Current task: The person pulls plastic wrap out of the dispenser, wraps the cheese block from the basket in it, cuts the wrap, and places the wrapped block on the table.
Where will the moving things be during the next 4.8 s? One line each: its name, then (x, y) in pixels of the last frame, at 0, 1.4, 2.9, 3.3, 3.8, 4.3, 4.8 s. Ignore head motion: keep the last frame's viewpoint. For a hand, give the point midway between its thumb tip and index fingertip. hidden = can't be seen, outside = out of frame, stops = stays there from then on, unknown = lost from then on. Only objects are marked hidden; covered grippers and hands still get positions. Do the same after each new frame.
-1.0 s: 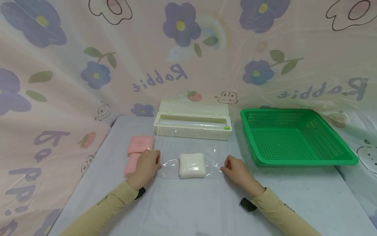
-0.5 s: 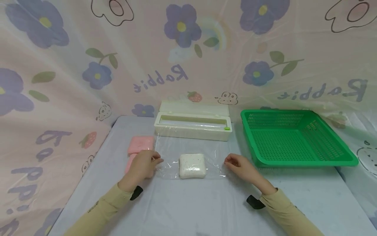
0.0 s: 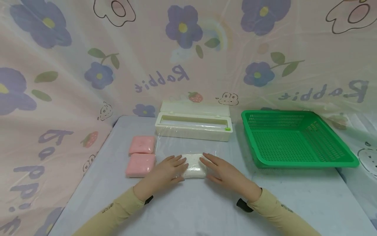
white cheese block: (194, 166) (194, 148) (194, 140) stops
clear plastic wrap sheet: (194, 161) (193, 145) (194, 141) stops
left hand: (187, 174) (187, 145) (167, 136) (164, 134) (165, 135) (202, 123) (226, 124)
right hand: (206, 170) (204, 146) (223, 140) (222, 139) (223, 140) (232, 134) (230, 129)

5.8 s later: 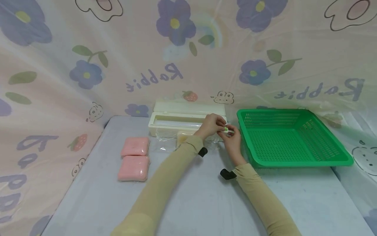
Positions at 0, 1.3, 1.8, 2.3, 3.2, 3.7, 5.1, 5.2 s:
clear plastic wrap sheet: (184, 141) (184, 141) (184, 141) (184, 141) (184, 141) (188, 144) (193, 162) (192, 162)
green slide cutter: (225, 128) (203, 126) (189, 127) (163, 125) (151, 124) stops
left hand: (228, 127) (205, 126) (190, 126) (164, 124) (151, 123) (161, 139) (166, 148) (161, 146)
right hand: (224, 129) (225, 129) (224, 129) (224, 129) (226, 129) (215, 141) (227, 159) (230, 156)

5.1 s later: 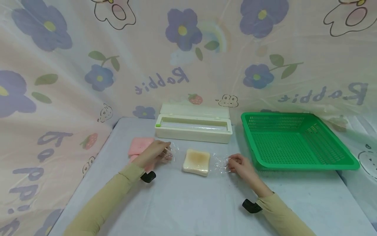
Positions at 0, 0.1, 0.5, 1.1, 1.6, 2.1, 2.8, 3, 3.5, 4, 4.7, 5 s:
left hand: (171, 148) (166, 145) (176, 161) (188, 168) (183, 158) (185, 156) (189, 156) stops
right hand: (231, 160) (234, 157) (213, 142) (202, 145) (210, 157) (217, 163) (207, 179) (200, 181) (195, 186) (196, 177) (199, 160) (202, 156)

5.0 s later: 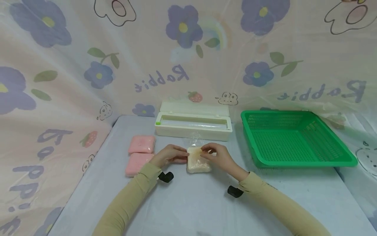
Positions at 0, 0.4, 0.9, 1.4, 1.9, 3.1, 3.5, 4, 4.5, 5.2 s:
left hand: (189, 155) (189, 155) (189, 154) (190, 152) (190, 144) (187, 160) (187, 145) (189, 136) (186, 147) (180, 151)
right hand: (202, 153) (201, 176) (199, 176) (201, 170) (213, 166) (218, 151) (220, 154) (215, 161) (215, 151) (216, 160)

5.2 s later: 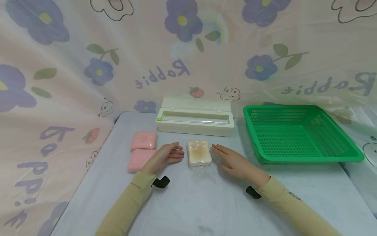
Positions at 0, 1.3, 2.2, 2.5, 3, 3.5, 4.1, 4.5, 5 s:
left hand: (182, 148) (190, 149) stops
right hand: (217, 157) (194, 175) (195, 166) (194, 158) (195, 152) (198, 148) (197, 160) (194, 164) (194, 164)

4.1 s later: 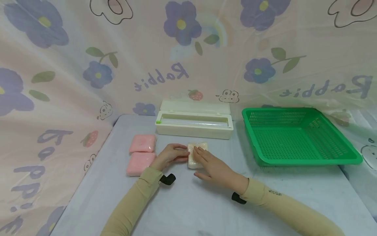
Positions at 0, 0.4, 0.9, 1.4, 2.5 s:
white cheese block: (199, 156) (199, 156) (199, 155) (198, 155) (181, 150)
clear plastic wrap sheet: (199, 156) (199, 156) (199, 155) (198, 155) (181, 150)
left hand: (189, 151) (189, 151) (188, 152) (188, 151) (173, 149)
right hand: (196, 163) (193, 167) (193, 166) (194, 163) (194, 148)

